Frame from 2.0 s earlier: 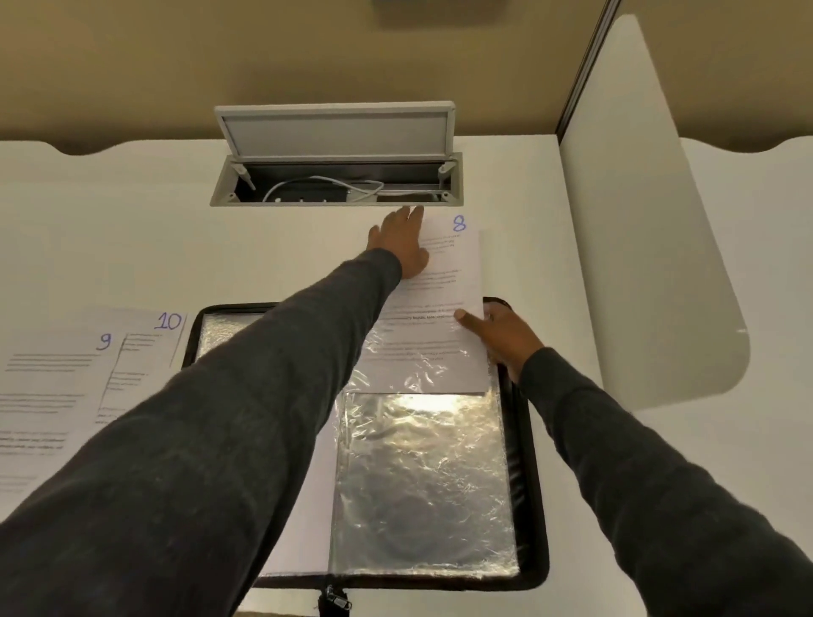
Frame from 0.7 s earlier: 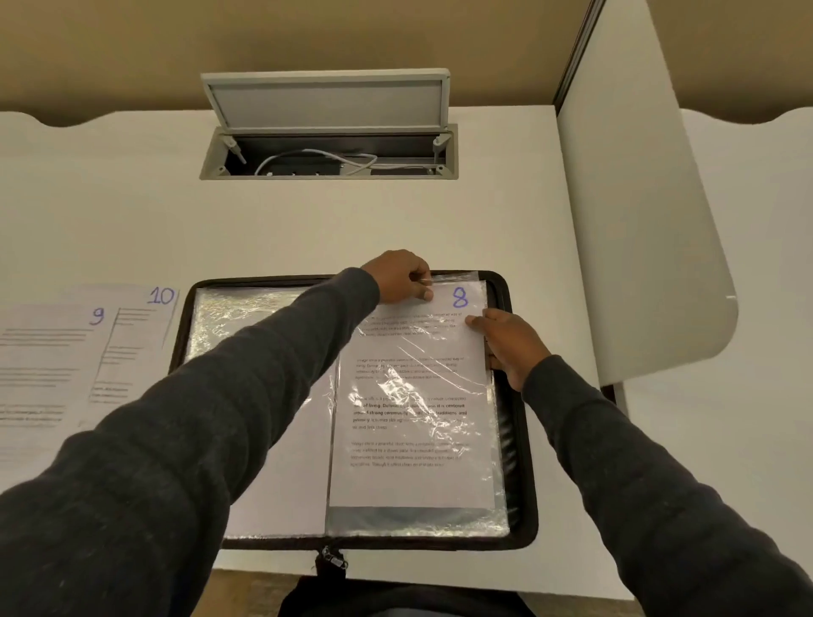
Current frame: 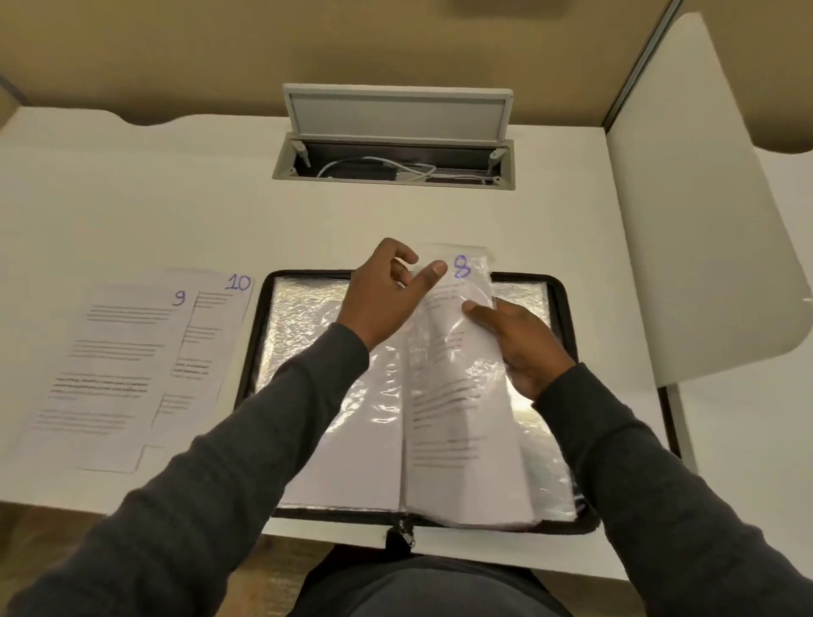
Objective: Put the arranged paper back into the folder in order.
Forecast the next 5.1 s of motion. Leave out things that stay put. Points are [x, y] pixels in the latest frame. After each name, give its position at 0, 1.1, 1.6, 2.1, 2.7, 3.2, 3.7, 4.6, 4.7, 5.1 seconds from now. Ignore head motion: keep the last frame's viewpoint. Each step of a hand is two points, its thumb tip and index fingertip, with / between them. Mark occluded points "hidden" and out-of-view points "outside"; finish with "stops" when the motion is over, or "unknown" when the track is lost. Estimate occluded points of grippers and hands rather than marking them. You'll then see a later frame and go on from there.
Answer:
printed sheet numbered 8: [455, 382] [264, 402] [350, 335] stops
printed sheet numbered 9: [104, 369] [88, 377] [108, 375] [116, 354] [314, 302] [507, 218] [586, 129] [571, 116] [570, 116] [575, 121]
left hand: [441, 263]/[416, 265] [196, 342]/[169, 328] [142, 470]/[115, 373] [110, 402]/[117, 385] [350, 389]/[327, 333] [471, 324]/[461, 289] [469, 286]/[466, 288] [481, 305]/[479, 302] [473, 304]/[477, 306] [492, 297]/[490, 291]
right hand: [464, 305]/[452, 303] [251, 395]/[264, 353] [189, 430]/[192, 383] [135, 384]/[178, 354] [350, 291]/[348, 288] [554, 209]/[539, 207] [611, 155]/[606, 149] [562, 165]/[573, 154] [559, 167]/[570, 159] [564, 170]/[574, 162]

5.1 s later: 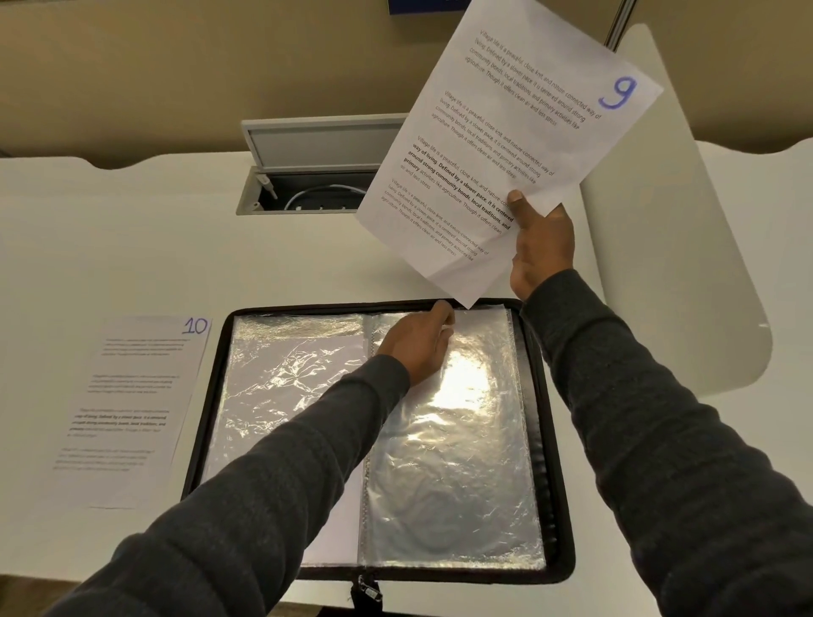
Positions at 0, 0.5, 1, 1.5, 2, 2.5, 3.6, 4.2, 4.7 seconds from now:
printed sheet numbered 9: [504, 150] [481, 182] [470, 232] [462, 245] [439, 280] [437, 311] [447, 414] [449, 434] [376, 433]
left hand: [448, 328]/[447, 322] [450, 334]/[453, 335] [427, 327]/[418, 320] [393, 320]/[397, 319] [390, 316]/[390, 312] [424, 294]/[405, 261] [448, 310]/[445, 314] [441, 316]/[444, 322] [352, 311]/[347, 337]
right hand: [506, 197]/[516, 187] [493, 227]/[499, 217] [491, 251]/[494, 241] [485, 257]/[484, 246] [462, 283]/[464, 273] [463, 294]/[470, 295] [503, 320]/[495, 321] [488, 364]/[488, 373] [384, 339]/[370, 354]

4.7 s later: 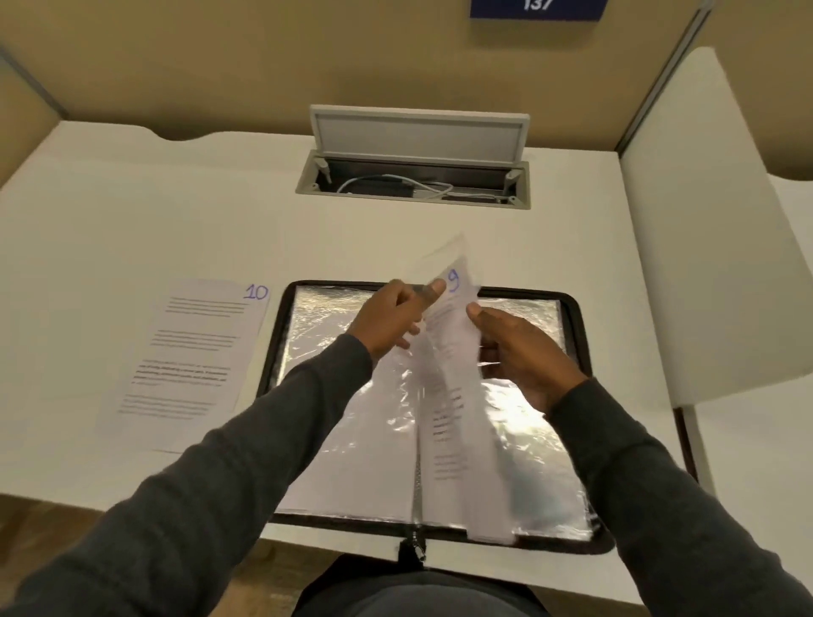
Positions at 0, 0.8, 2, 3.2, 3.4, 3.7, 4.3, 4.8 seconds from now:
printed sheet numbered 9: [451, 394] [266, 410] [473, 292] stops
printed sheet numbered 10: [188, 359] [184, 362] [186, 303] [597, 223] [618, 174] [600, 138] [555, 174] [543, 225]
left hand: [440, 279]/[422, 307] [212, 344]/[170, 342] [204, 270]/[198, 261] [481, 318]/[476, 297] [484, 311]/[479, 305] [483, 302]/[484, 304] [485, 324]/[488, 324] [487, 307]/[479, 309]
right hand: [470, 307]/[450, 322] [285, 420]/[296, 368] [281, 332]/[318, 305] [640, 211]/[638, 206] [653, 175]/[658, 166] [627, 160]/[632, 147] [581, 194]/[585, 190] [575, 222]/[579, 217]

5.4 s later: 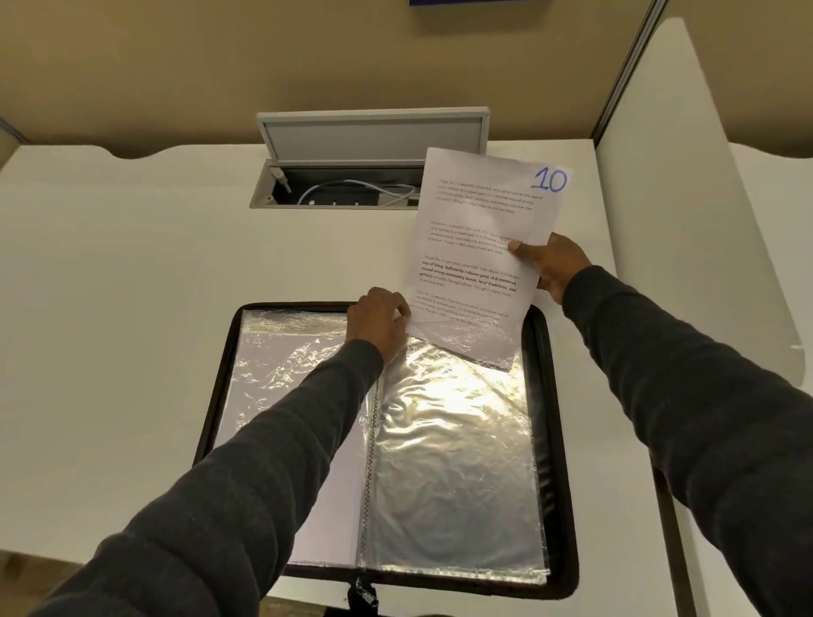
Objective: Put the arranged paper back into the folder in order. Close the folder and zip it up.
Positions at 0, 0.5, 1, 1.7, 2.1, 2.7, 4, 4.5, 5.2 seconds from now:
printed sheet numbered 9: [273, 382] [273, 382] [273, 382] [273, 382] [273, 382] [69, 528] [15, 428] outside hidden
printed sheet numbered 10: [479, 257] [461, 279] [447, 341] [449, 430] [451, 431] [419, 430] [268, 402] stops
black zip folder with plastic sleeves: [372, 433] [372, 433] [372, 433] [372, 433] [372, 433] [342, 430] [212, 396] [194, 399] [194, 399]
left hand: [402, 314]/[406, 316] [403, 315]/[408, 317] [426, 281]/[417, 241] [437, 319]/[449, 324] [369, 355]/[348, 324] [245, 396]/[200, 398] [99, 351]/[107, 357] [101, 340]/[125, 314] [198, 361]/[220, 360]
right hand: [507, 241]/[511, 234] [488, 261]/[489, 251] [471, 317]/[473, 307] [502, 338]/[501, 342] [505, 381]/[521, 388] [472, 399]/[496, 400] [343, 376]/[360, 370] [184, 407]/[239, 356] [255, 356]/[308, 347]

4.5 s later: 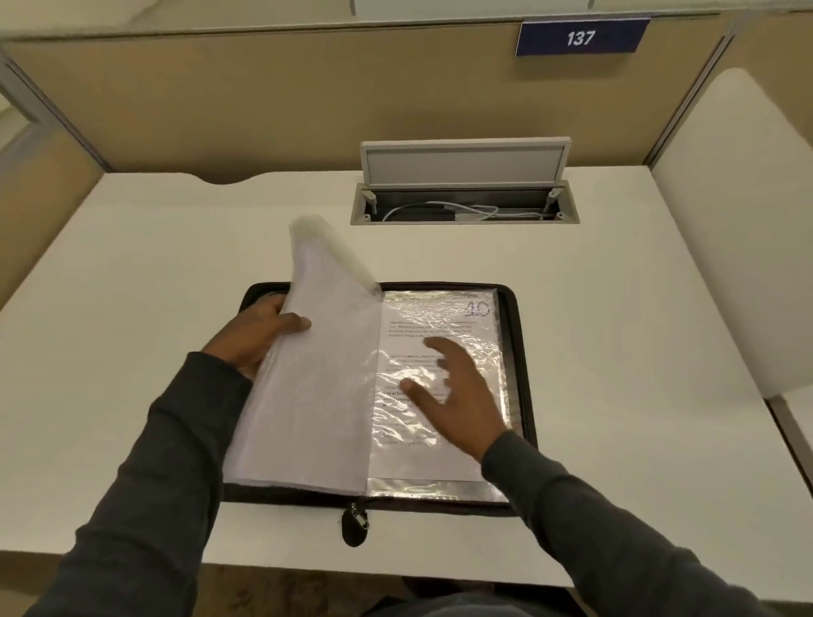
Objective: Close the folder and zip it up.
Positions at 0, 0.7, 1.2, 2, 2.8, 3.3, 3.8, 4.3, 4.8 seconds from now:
left hand: [316, 323]/[317, 305] [370, 350]/[382, 352] [388, 354]/[394, 352] [397, 359]/[408, 352] [419, 356]/[416, 359] [393, 333]/[423, 360] [467, 353]/[459, 362] [431, 367]/[429, 379] [382, 368]/[384, 369]
right hand: [399, 382]/[423, 340] [456, 334]/[465, 336] [500, 351]/[497, 349] [510, 357]/[493, 369] [500, 367]/[497, 365] [435, 373]/[437, 352] [469, 376]/[462, 350] [458, 387]/[455, 369] [475, 377]/[502, 359]

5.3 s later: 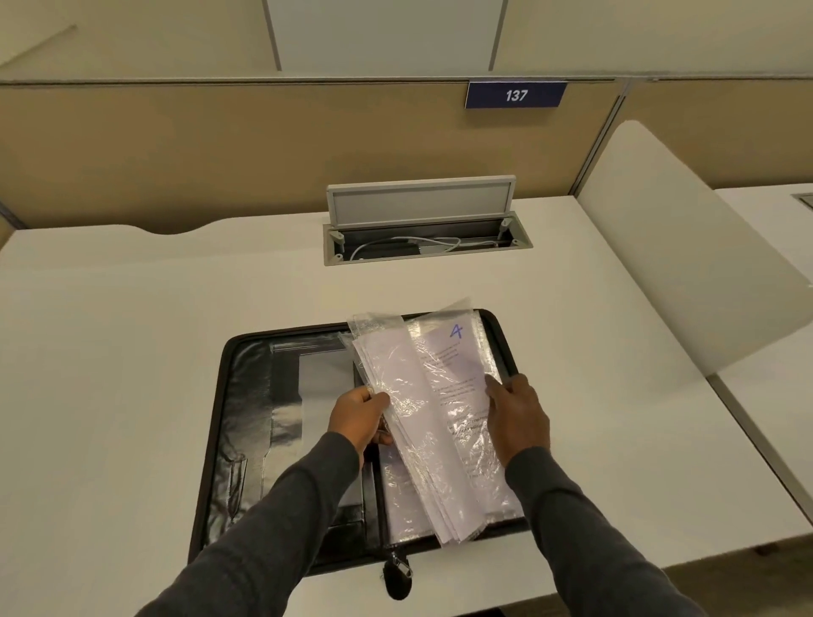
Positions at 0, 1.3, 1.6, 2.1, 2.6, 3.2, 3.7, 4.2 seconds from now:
black zip folder with plastic sleeves: [368, 435] [368, 435] [368, 435] [369, 428] [371, 424] [382, 409] [424, 393] [401, 390]
left hand: [385, 401]/[392, 402] [442, 451]/[416, 392] [379, 447]/[343, 405] [275, 454]/[213, 455] [229, 439]/[194, 465] [341, 335]/[323, 348] [495, 373]/[448, 345] [447, 361]/[443, 363]
right hand: [491, 403]/[492, 382] [469, 413]/[477, 369] [430, 395]/[433, 353] [435, 386]/[449, 345] [470, 379]/[507, 353] [482, 325]/[492, 323] [488, 326]/[481, 326] [448, 357]/[430, 359]

